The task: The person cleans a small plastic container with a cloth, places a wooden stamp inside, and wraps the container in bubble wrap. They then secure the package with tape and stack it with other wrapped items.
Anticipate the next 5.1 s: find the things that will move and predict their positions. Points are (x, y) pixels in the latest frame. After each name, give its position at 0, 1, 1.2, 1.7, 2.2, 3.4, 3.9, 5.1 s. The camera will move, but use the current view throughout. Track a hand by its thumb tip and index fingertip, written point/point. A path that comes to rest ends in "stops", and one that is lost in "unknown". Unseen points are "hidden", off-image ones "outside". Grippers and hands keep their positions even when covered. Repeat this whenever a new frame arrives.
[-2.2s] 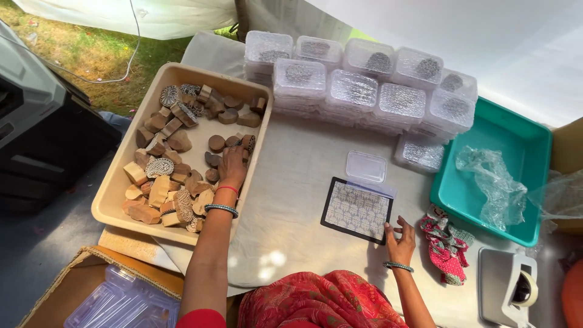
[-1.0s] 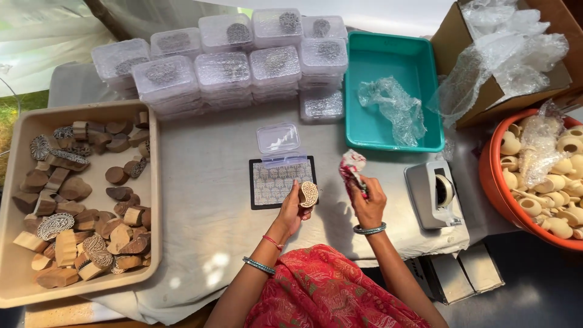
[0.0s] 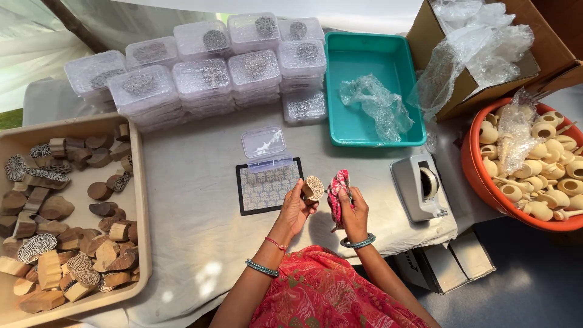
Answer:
carved wooden paisley stamp: (312, 189) (324, 195) (312, 190) (313, 189) (304, 189) (293, 191) (295, 201) (275, 184)
red patterned cloth: (339, 194) (344, 186) (343, 177) (342, 175) (328, 202) (317, 208) (365, 176) (365, 176)
left hand: (300, 180)/(313, 187) (315, 192)/(319, 184) (316, 195)/(310, 185) (310, 192)/(314, 185) (304, 195)/(301, 179) (287, 195)/(286, 193) (284, 195)/(273, 186) (246, 242)/(251, 223)
right hand: (340, 191)/(338, 192) (347, 182)/(346, 188) (341, 190)/(343, 179) (340, 187)/(345, 174) (330, 202)/(326, 204) (331, 217)/(325, 201) (292, 214)/(286, 185) (267, 193)/(276, 176)

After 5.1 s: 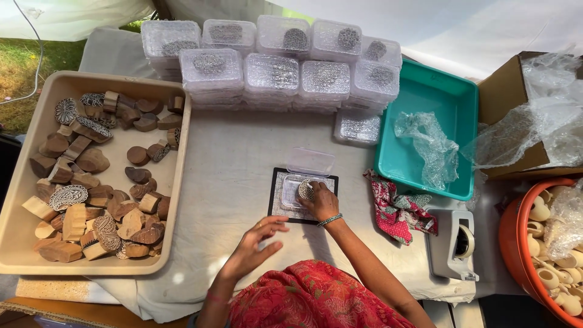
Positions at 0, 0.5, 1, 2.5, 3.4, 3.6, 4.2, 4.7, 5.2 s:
small clear hinged plastic container: (302, 183) (302, 183) (319, 187) (320, 192) (322, 188) (330, 193) (339, 186) (338, 185) (329, 198)
bubble wrap sheet: (428, 146) (428, 146) (428, 146) (428, 146) (428, 146) (428, 146) (428, 146) (434, 134) (331, 177)
left hand: (282, 252)/(289, 233) (295, 326)/(302, 304) (158, 313)/(180, 291) (296, 205)/(295, 179) (294, 207)/(294, 174) (299, 205)/(296, 173) (313, 210)/(311, 183) (317, 211)/(312, 182) (331, 193)/(329, 191)
right hand: (299, 199)/(311, 184) (300, 199)/(311, 184) (322, 188)/(328, 179) (319, 212)/(327, 174) (319, 207)/(327, 173) (319, 208)/(331, 172) (396, 165)/(417, 152) (433, 154)/(439, 152) (335, 231)/(336, 213)

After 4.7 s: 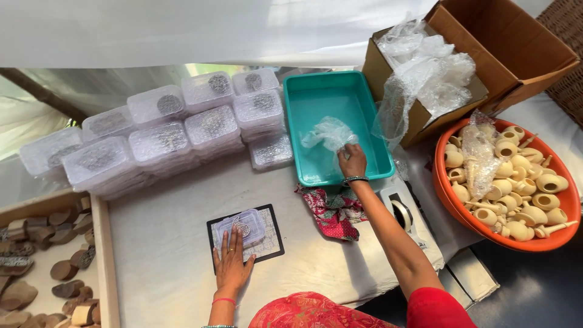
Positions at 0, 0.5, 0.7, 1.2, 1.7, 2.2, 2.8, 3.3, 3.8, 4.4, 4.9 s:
small clear hinged plastic container: (238, 231) (220, 242) stops
bubble wrap sheet: (330, 136) (239, 222) (232, 234) (261, 224) (240, 260) (223, 230) (227, 242) (217, 264) (239, 238) (253, 239) (234, 268)
left hand: (254, 255)/(238, 229) (243, 239)/(246, 235) (240, 253)/(242, 246) (207, 269)/(213, 254) (203, 276)/(201, 252) (183, 278)/(176, 255) (169, 261)/(152, 250) (208, 267)/(178, 245) (198, 265)/(204, 252) (227, 260)/(207, 225) (167, 257)/(184, 252)
right hand: (338, 153)/(342, 149) (253, 277)/(245, 259) (249, 262)/(243, 240) (316, 202)/(314, 201) (303, 222)/(305, 198) (258, 198)/(253, 197) (299, 235)/(291, 204) (221, 252)/(212, 242) (258, 199)/(257, 206) (231, 243)/(242, 236) (255, 220)/(260, 220)

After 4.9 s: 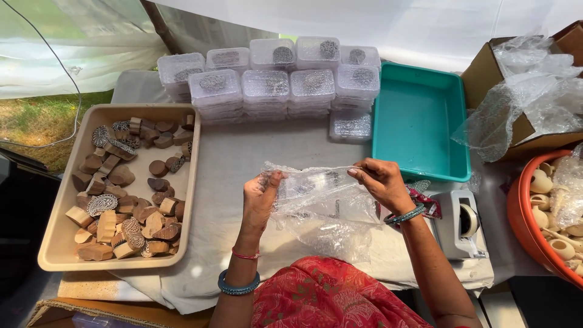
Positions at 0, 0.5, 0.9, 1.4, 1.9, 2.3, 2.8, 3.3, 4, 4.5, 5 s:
bubble wrap sheet: (321, 205) (324, 172) (323, 164) (314, 184) (308, 196) (308, 198) (307, 201) (304, 200) (306, 202) (309, 201) (314, 188)
left hand: (276, 172)/(285, 176) (270, 165)/(269, 160) (271, 168)/(272, 146) (281, 187)/(272, 172) (275, 198)/(269, 182) (283, 212)/(268, 184) (277, 215)/(264, 184) (274, 212)/(255, 182) (286, 165)/(268, 149) (268, 158)/(265, 163) (299, 182)/(293, 162)
right hand: (352, 171)/(353, 174) (370, 136)/(375, 142) (334, 212)/(331, 207) (329, 229)/(328, 220) (328, 238)/(322, 228) (347, 177)/(359, 169) (341, 174)/(347, 162) (324, 169)/(325, 158) (330, 166)/(331, 156) (343, 162)/(344, 161) (306, 190)/(308, 172)

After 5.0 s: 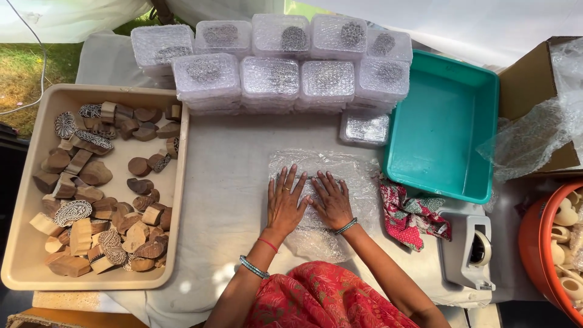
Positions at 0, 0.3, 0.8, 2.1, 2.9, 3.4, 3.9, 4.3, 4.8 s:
bubble wrap sheet: (321, 198) (317, 201) (313, 202) (315, 198) (314, 189) (323, 187) (328, 190) (327, 188) (323, 191)
left hand: (305, 193)/(299, 170) (274, 199)/(254, 187) (255, 213)/(257, 216) (301, 218)/(305, 176) (288, 179)/(286, 189) (297, 217)/(288, 203) (269, 214)/(266, 206) (268, 207)/(254, 200) (271, 201)/(269, 201)
right hand: (311, 200)/(314, 178) (300, 204)/(305, 180) (299, 202)/(304, 179) (314, 219)/(323, 176) (344, 179)/(347, 187) (357, 209)/(381, 189) (378, 216)/(384, 206) (360, 200)/(364, 191) (333, 255)/(333, 246)

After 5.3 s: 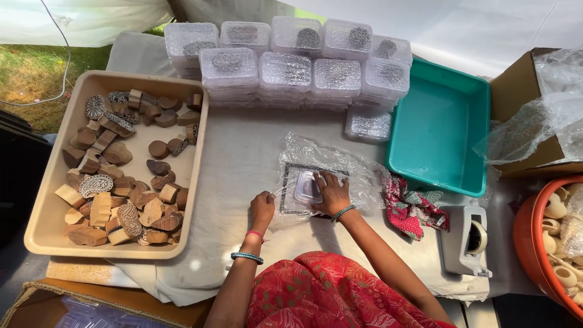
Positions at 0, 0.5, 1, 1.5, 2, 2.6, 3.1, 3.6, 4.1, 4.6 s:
bubble wrap sheet: (328, 179) (325, 180) (322, 185) (314, 176) (315, 187) (328, 199) stops
left hand: (273, 195)/(272, 196) (267, 197)/(268, 197) (264, 198)/(263, 194) (262, 199)/(261, 194) (263, 198)/(262, 193) (311, 194)/(312, 186) (310, 215)/(315, 186) (294, 202)/(305, 191) (290, 207)/(301, 191) (316, 202)/(323, 176)
right hand: (313, 205)/(318, 172) (322, 209)/(318, 172) (321, 235)/(322, 216) (331, 157)/(335, 141) (330, 178)/(327, 174) (332, 211)/(326, 202) (353, 210)/(351, 191) (355, 214)/(350, 209) (324, 199)/(332, 176) (321, 208)/(331, 177)

